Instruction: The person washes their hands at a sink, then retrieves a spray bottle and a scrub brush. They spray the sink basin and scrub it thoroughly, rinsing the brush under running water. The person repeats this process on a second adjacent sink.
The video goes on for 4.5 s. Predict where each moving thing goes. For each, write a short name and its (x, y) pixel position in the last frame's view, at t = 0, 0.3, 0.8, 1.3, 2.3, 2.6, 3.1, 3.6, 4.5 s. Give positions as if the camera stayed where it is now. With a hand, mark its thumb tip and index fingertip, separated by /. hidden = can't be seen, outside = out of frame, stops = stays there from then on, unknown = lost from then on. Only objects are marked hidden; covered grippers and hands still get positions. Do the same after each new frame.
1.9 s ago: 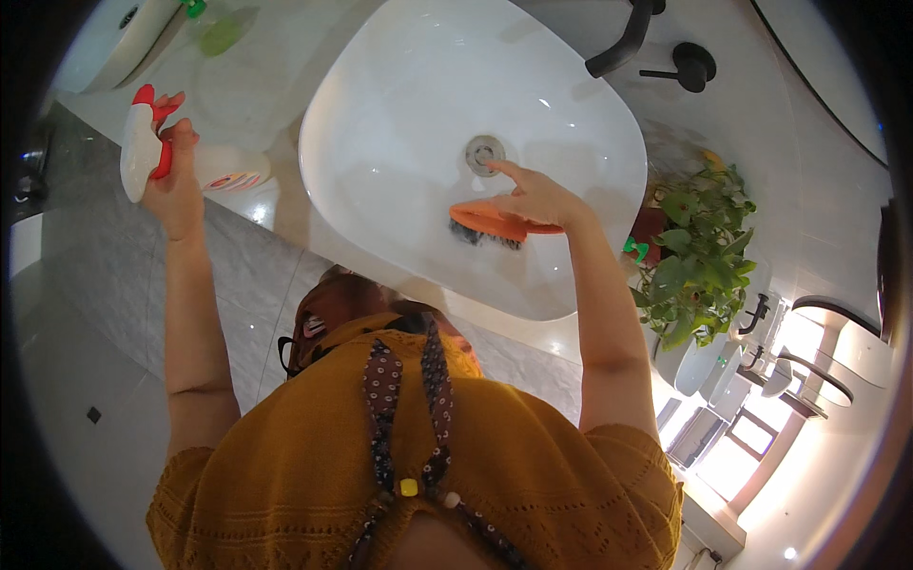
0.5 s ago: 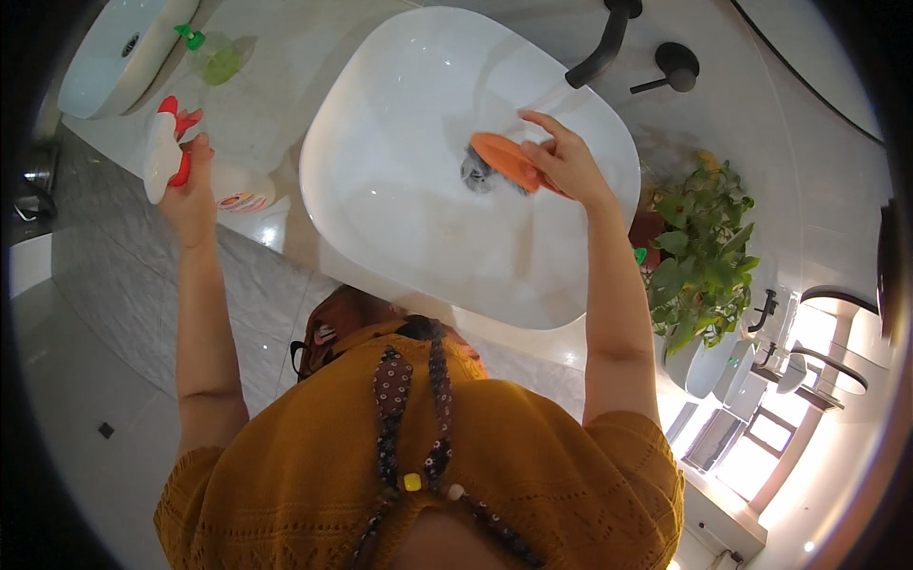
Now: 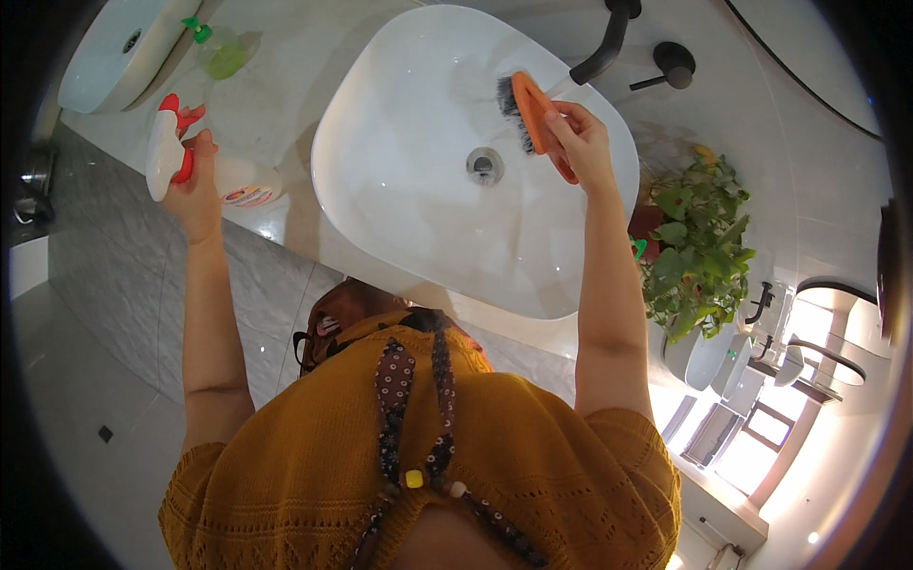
orange scrub brush: (531, 117) (547, 125) (423, 187) (586, 152) (555, 202) (433, 222) (555, 130) (515, 210) (583, 117)
left hand: (203, 126)/(177, 99) (205, 128)/(180, 98) (205, 139)/(181, 107) (207, 132)/(184, 102) (199, 130)/(172, 105) (195, 140)/(169, 113) (194, 136)/(166, 105) (209, 146)/(182, 114) (191, 137)/(170, 113)
right hand: (549, 114)/(546, 110) (561, 132)/(561, 125) (435, 195)/(436, 174) (572, 150)/(591, 141) (545, 221)/(554, 190) (444, 249)/(440, 204) (556, 148)/(567, 123) (550, 181)/(551, 179) (601, 128)/(591, 134)

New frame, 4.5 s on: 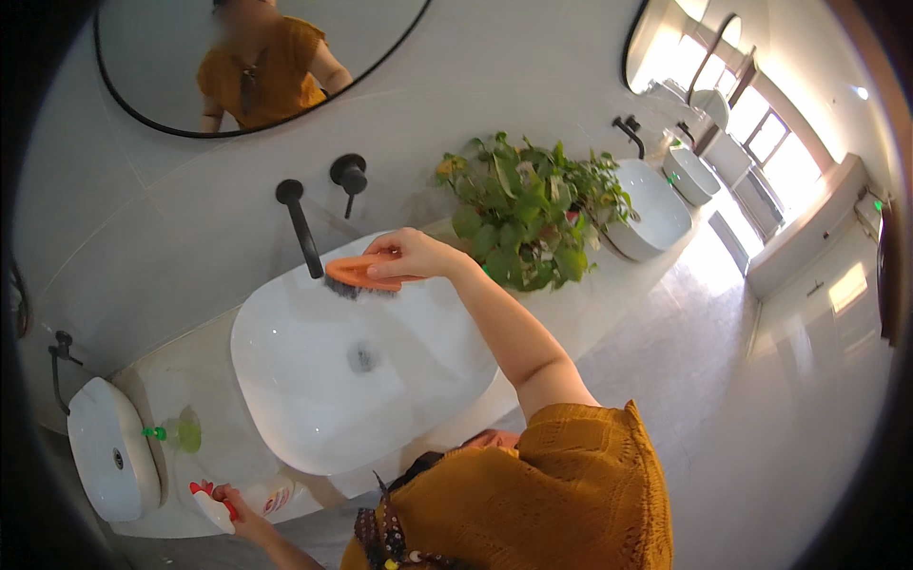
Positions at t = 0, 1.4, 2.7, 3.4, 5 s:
white spray bottle with red trigger: (240, 503) (672, 289) (640, 249) (641, 266) (637, 267)
orange scrub brush: (362, 275) (709, 242) (651, 204) (652, 196) (677, 189)
left hand: (221, 492)/(197, 487) (677, 279)/(666, 245) (635, 226)/(627, 228) (639, 247)/(629, 244) (630, 242)/(617, 234)
right hand: (374, 268)/(381, 272) (718, 247)/(710, 247) (656, 204)/(654, 205) (658, 199)/(656, 199) (685, 193)/(682, 194)

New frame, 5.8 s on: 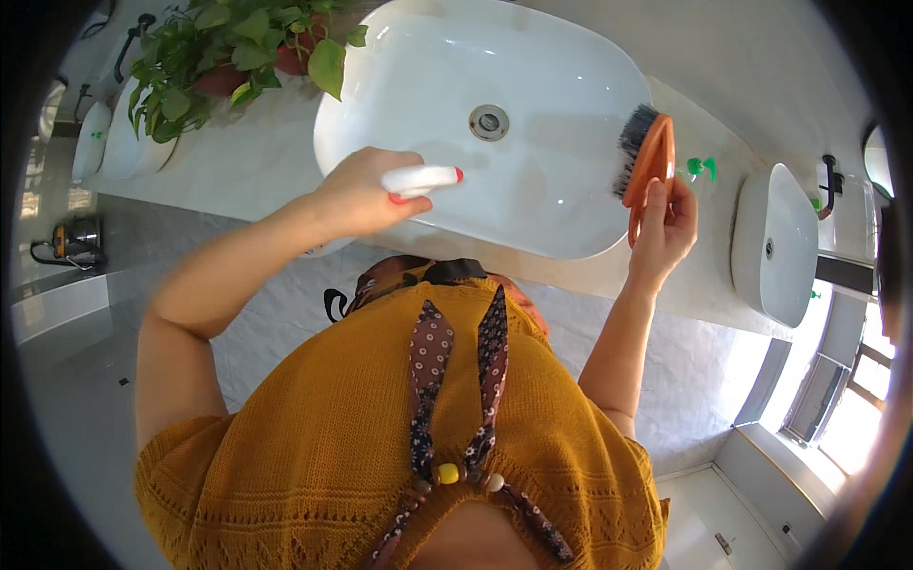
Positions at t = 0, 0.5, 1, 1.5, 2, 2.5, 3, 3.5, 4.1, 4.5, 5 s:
white spray bottle with red trigger: (368, 204) (247, 201) (242, 206) (243, 195) (239, 187) (250, 172) (238, 189) (237, 195) stops
orange scrub brush: (648, 161) (565, 169) (436, 51) (564, 171) (452, 86) (514, 118) (530, 142) (493, 160) (521, 141) (498, 139) (501, 155)
left hand: (422, 206)/(420, 186) (243, 173)/(230, 149) (236, 184)/(224, 170) (239, 172)/(227, 157) (237, 162)/(228, 148) (257, 146)/(248, 133) (241, 165)/(228, 149) (243, 172)/(225, 154) stops
right hand: (659, 182)/(658, 181) (572, 197)/(582, 165) (436, 70)/(455, 54) (573, 190)/(581, 162) (459, 108)/(473, 81) (534, 144)/(539, 118) (545, 159)/(545, 126) (492, 183)/(517, 166) (513, 167)/(538, 147) (491, 163)/(517, 146) (505, 182)/(524, 155)

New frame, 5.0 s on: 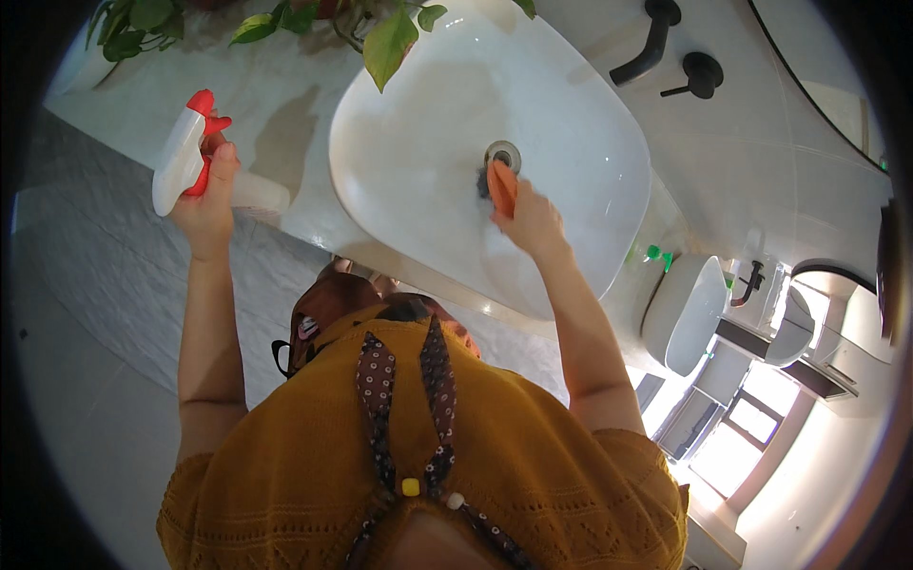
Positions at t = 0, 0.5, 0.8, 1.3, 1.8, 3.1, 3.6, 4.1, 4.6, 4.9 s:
orange scrub brush: (499, 188) (518, 179) (503, 188) (498, 183) (509, 178) (531, 190) (538, 187) (512, 204) (484, 182) (540, 208)
right hand: (496, 217)/(519, 195) (518, 205)/(537, 184) (507, 215)/(527, 194) (491, 202)/(518, 188) (499, 203)/(527, 194) (523, 185)/(535, 195) (521, 192)/(536, 193) (502, 214)/(523, 201) (479, 185)/(498, 168) (528, 214)/(549, 196)

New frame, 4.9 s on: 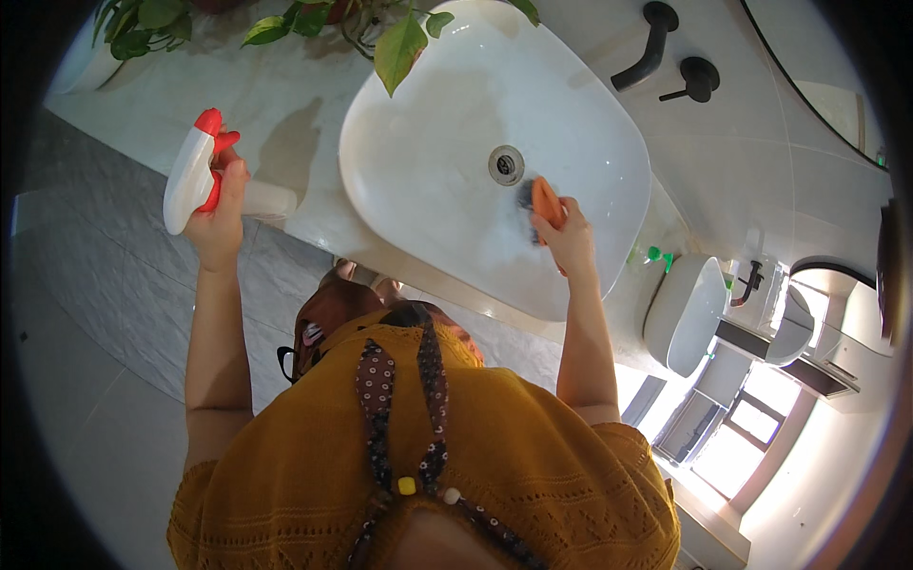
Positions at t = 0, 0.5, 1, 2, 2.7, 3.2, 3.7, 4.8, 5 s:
white spray bottle with red trigger: (224, 185) (222, 185) (225, 188) (229, 172) (227, 170) (234, 163) (226, 158) (241, 200) (239, 199)
orange scrub brush: (544, 211) (528, 203) (591, 168) (501, 255) (587, 177) (448, 176) (599, 170) (573, 129) (599, 120)
left hand: (239, 160)/(222, 122) (233, 155)/(215, 119) (233, 165)/(216, 130) (236, 144)/(223, 105) (231, 137)/(223, 110) (235, 132)/(225, 107) (229, 129)/(219, 103) (251, 197)/(239, 143) (246, 183)/(234, 131)
right hand: (532, 218)/(551, 200) (530, 218)/(545, 183) (577, 177)/(603, 160) (503, 272)/(513, 229) (585, 192)/(596, 164) (454, 210)/(460, 170) (592, 192)/(604, 165) (577, 137)/(602, 114) (623, 112)/(647, 109)

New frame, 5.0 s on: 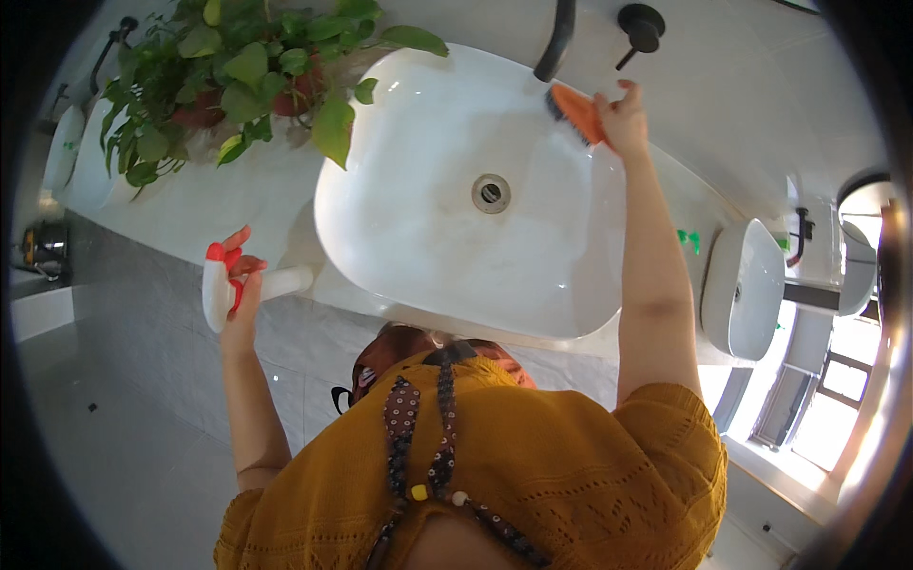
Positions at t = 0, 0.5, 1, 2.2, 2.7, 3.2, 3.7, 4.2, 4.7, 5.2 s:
orange scrub brush: (576, 115) (559, 117) (496, 118) (603, 147) (565, 128) (484, 98) (393, 190) (399, 147) (410, 87) (423, 88)
left hand: (252, 271)/(232, 234) (262, 269)/(243, 234) (260, 264)/(241, 228) (238, 269)/(214, 242) (234, 269)/(211, 242) (242, 278)/(216, 252) stops
right hand: (594, 98)/(620, 84) (576, 98)/(591, 90) (526, 106)/(523, 107) (587, 156)/(599, 154) (568, 146)/(581, 131) (498, 99)/(478, 88) (407, 207)/(411, 179) (406, 164)/(416, 138) (401, 109)/(422, 95) (419, 106)/(434, 93)

